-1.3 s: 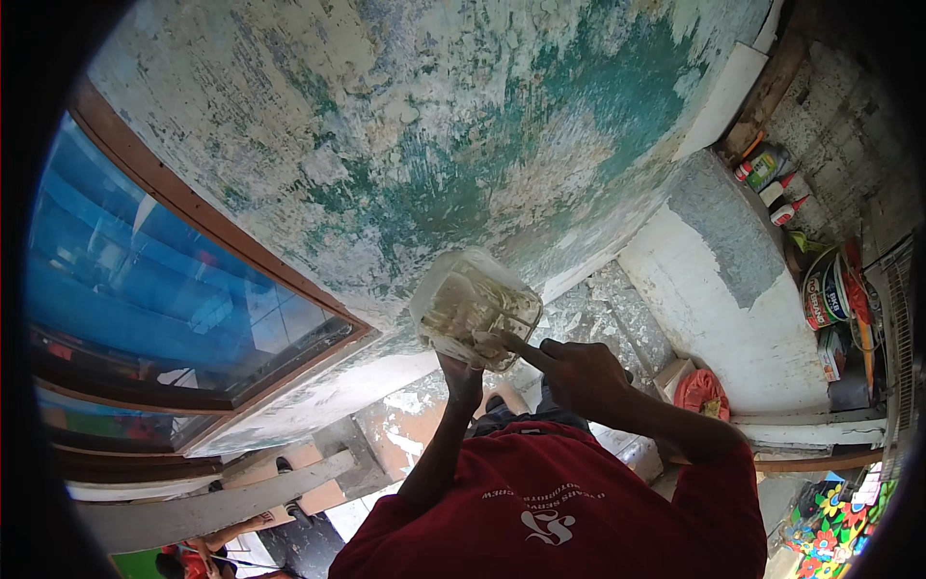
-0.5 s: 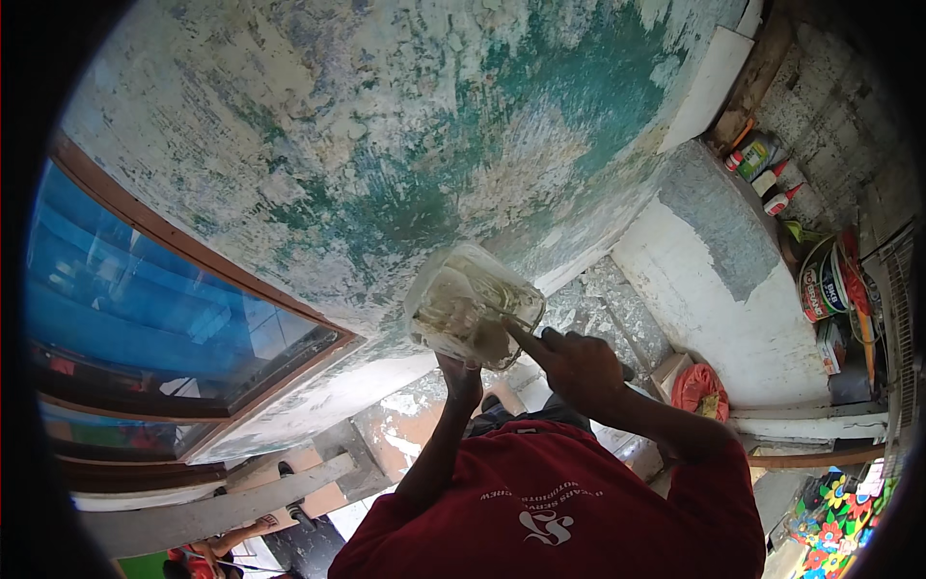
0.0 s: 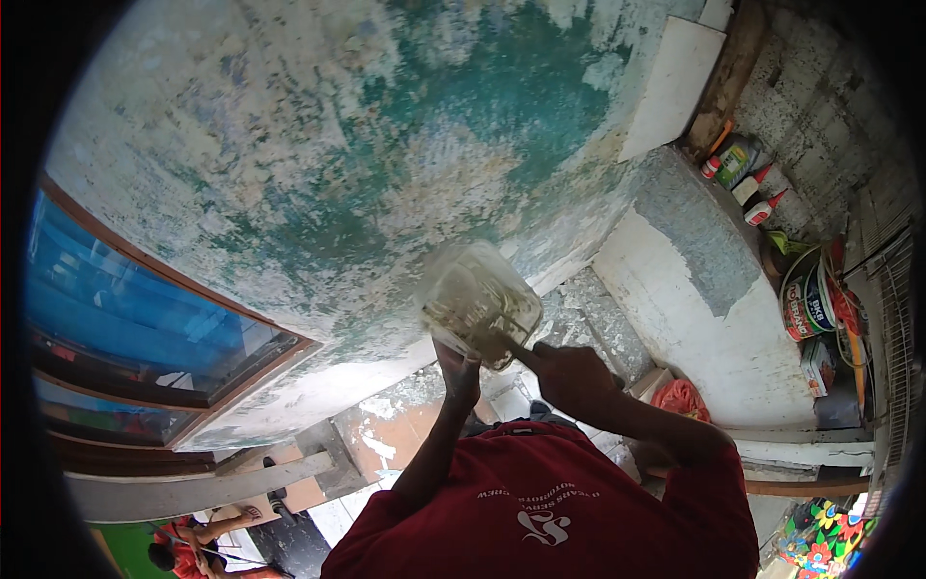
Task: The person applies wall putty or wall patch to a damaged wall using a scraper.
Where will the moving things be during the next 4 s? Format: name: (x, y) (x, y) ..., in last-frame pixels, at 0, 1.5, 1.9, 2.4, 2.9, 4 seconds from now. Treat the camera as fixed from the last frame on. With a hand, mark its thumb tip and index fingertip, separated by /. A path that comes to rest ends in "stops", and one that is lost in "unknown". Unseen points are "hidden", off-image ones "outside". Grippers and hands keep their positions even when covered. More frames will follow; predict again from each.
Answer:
clear plastic tub of putty: (479, 304) (472, 366) (409, 406) (389, 414) (384, 397) (380, 365)
metal putty scraper: (518, 352) (503, 410) (444, 446) (429, 459) (418, 443) (463, 417)
left hand: (463, 355)/(443, 317) (467, 400)/(450, 379) (400, 443)/(389, 409) (371, 440)/(375, 423) (359, 417)/(375, 408) (354, 382)/(380, 376)
right hand: (545, 373)/(508, 335) (537, 429)/(506, 411) (474, 465)/(433, 434) (434, 468)/(431, 442) (435, 450)/(410, 439) (464, 417)/(455, 389)

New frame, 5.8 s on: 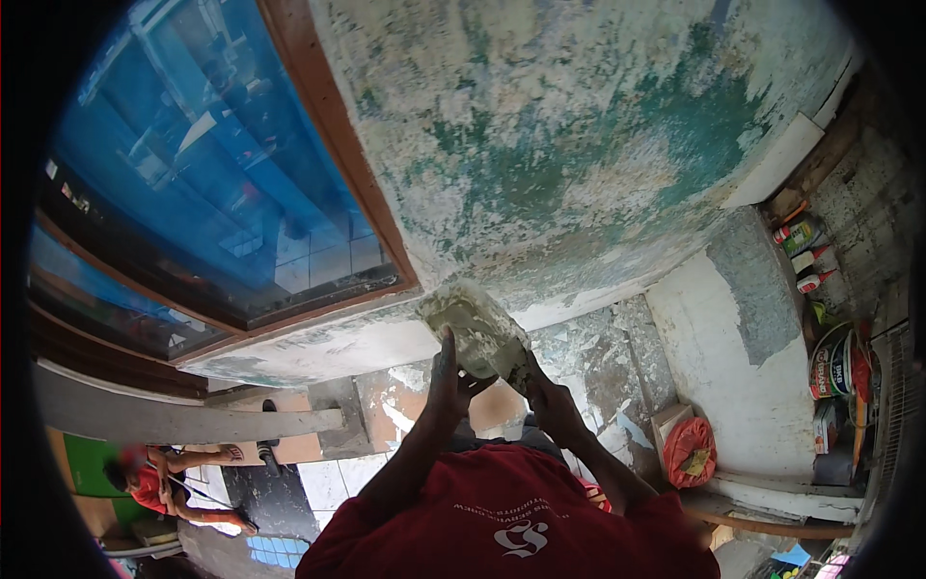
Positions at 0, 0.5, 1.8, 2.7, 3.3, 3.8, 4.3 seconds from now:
clear plastic tub of putty: (472, 329) (444, 328) (421, 361) (454, 360) (462, 342) (481, 340) (479, 332)
metal putty scraper: (524, 379) (503, 411) (458, 282) (416, 297) (500, 346) (520, 283) (510, 247)
left hand: (446, 334)/(474, 334) (411, 320)/(444, 327) (422, 374)/(431, 362) (444, 388)/(444, 356) (447, 341)/(470, 344) (459, 338)/(477, 341) (457, 331)/(472, 335)
right hand: (532, 394)/(531, 355) (508, 417)/(508, 385) (458, 278)/(483, 272) (411, 294)/(423, 286) (501, 342)/(498, 342) (523, 270)/(508, 275) (516, 232)/(510, 242)

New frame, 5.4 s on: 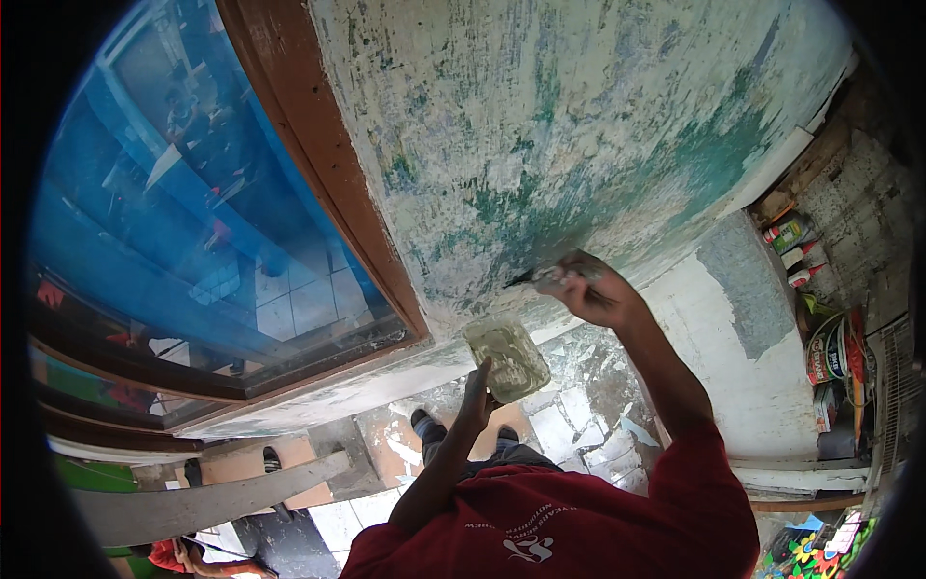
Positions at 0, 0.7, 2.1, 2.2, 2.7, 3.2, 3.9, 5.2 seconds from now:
clear plastic tub of putty: (506, 359) (494, 375) (494, 381) (491, 379) (509, 376) (509, 383) (502, 385) (489, 379)
metal putty scraper: (550, 275) (520, 327) (535, 282) (535, 280) (560, 340) (545, 306) (517, 332) (530, 282)
left hand: (487, 360)/(503, 359) (475, 380)/(489, 378) (477, 386)/(488, 384) (475, 385)/(483, 383) (492, 381)/(504, 379) (491, 387)/(504, 385) (485, 389)/(497, 388) (471, 384)/(486, 382)
right hand: (569, 260)/(566, 271) (528, 315)/(515, 325) (524, 266)/(528, 278) (526, 262)/(529, 276) (563, 334)/(551, 338) (551, 294)/(551, 304) (516, 327)/(503, 325) (530, 267)/(528, 281)

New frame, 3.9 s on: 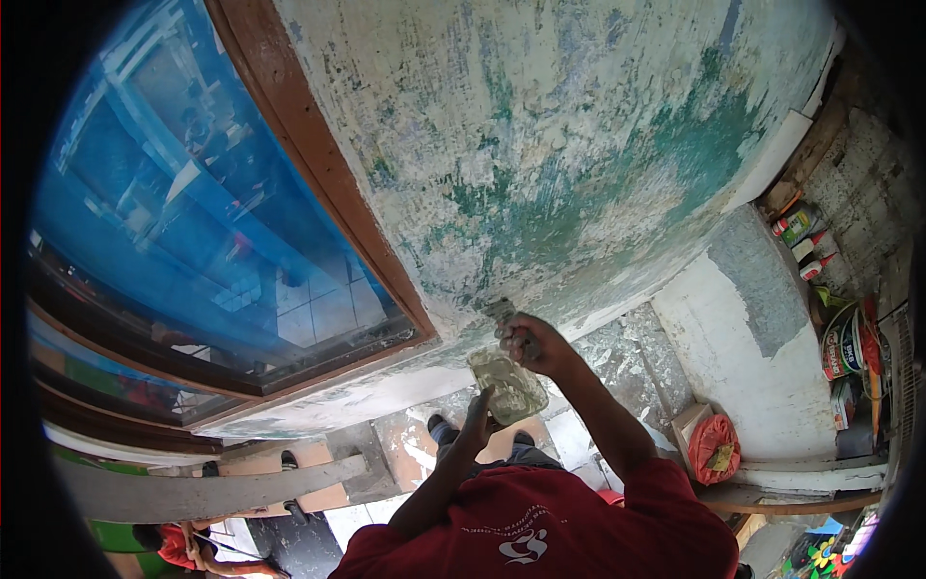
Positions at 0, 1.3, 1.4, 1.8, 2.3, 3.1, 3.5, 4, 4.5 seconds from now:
clear plastic tub of putty: (506, 384) (494, 378) (491, 378) (493, 379) (501, 376) (472, 382) (462, 393) (477, 393) (463, 388)
metal putty scraper: (512, 327) (523, 278) (523, 275) (518, 283) (555, 365) (510, 342) (487, 350) (475, 360) (486, 376)
left hand: (489, 387)/(502, 387) (475, 382)/(491, 381) (473, 382)/(488, 380) (476, 386)/(489, 382) (487, 382)/(501, 377) (461, 385)/(477, 388) (455, 400)/(467, 399) (457, 396)/(473, 398) (452, 388)/(472, 390)
right hand: (511, 321)/(499, 321) (522, 264)/(521, 276) (519, 259)/(522, 271) (523, 268)/(522, 276) (554, 368)/(545, 371) (499, 348)/(516, 319) (475, 354)/(496, 325) (466, 368)/(487, 336) (490, 383)/(482, 368)

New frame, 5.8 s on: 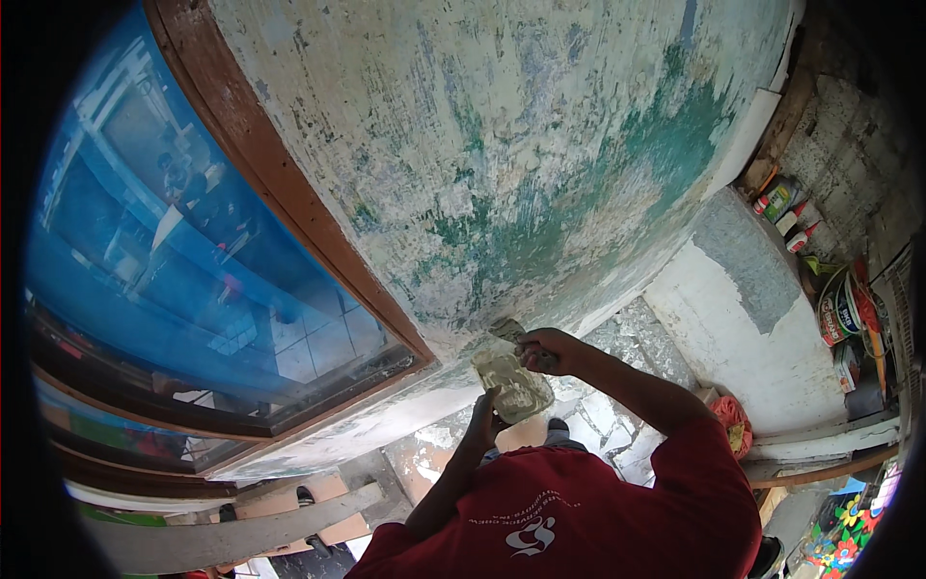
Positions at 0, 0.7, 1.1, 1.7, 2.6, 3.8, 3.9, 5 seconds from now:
metal putty scraper: (522, 342) (517, 288) (528, 292) (529, 355) (523, 298) (567, 284) (574, 286) (576, 267)
right hand: (519, 338)/(520, 346) (511, 274)/(512, 282) (540, 273)/(537, 282) (530, 348)/(526, 353) (539, 286)/(529, 292) (574, 270)/(566, 274) (582, 281)/(573, 284) (592, 257)/(586, 265)

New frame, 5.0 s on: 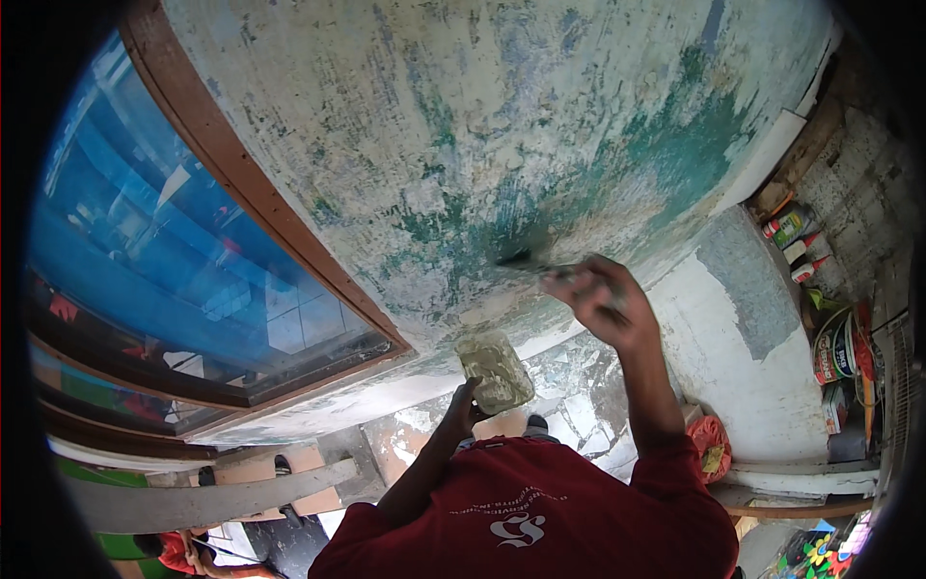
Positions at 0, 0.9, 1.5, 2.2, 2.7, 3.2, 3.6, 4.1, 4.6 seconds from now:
clear plastic tub of putty: (493, 372) (488, 377) (500, 376) (479, 375) (491, 378) (487, 381) (494, 378) (497, 379) (472, 385)
metal putty scraper: (558, 275) (543, 278) (584, 317) (524, 277) (591, 292) (536, 303) (567, 254) (557, 332) (512, 292)
left hand: (476, 380)/(490, 377) (473, 383)/(486, 380) (484, 380)/(498, 379) (471, 389)/(474, 377) (473, 381)/(489, 379) (471, 389)/(484, 384) (484, 396)/(485, 381) (480, 386)/(494, 382) (454, 391)/(470, 385)
right hand: (577, 266)/(570, 273) (544, 262)/(536, 268) (594, 314)/(578, 319) (527, 263)/(520, 270) (609, 308)/(597, 300) (545, 291)/(540, 297) (562, 239)/(560, 248) (569, 337)/(554, 338) (515, 278)/(508, 285)

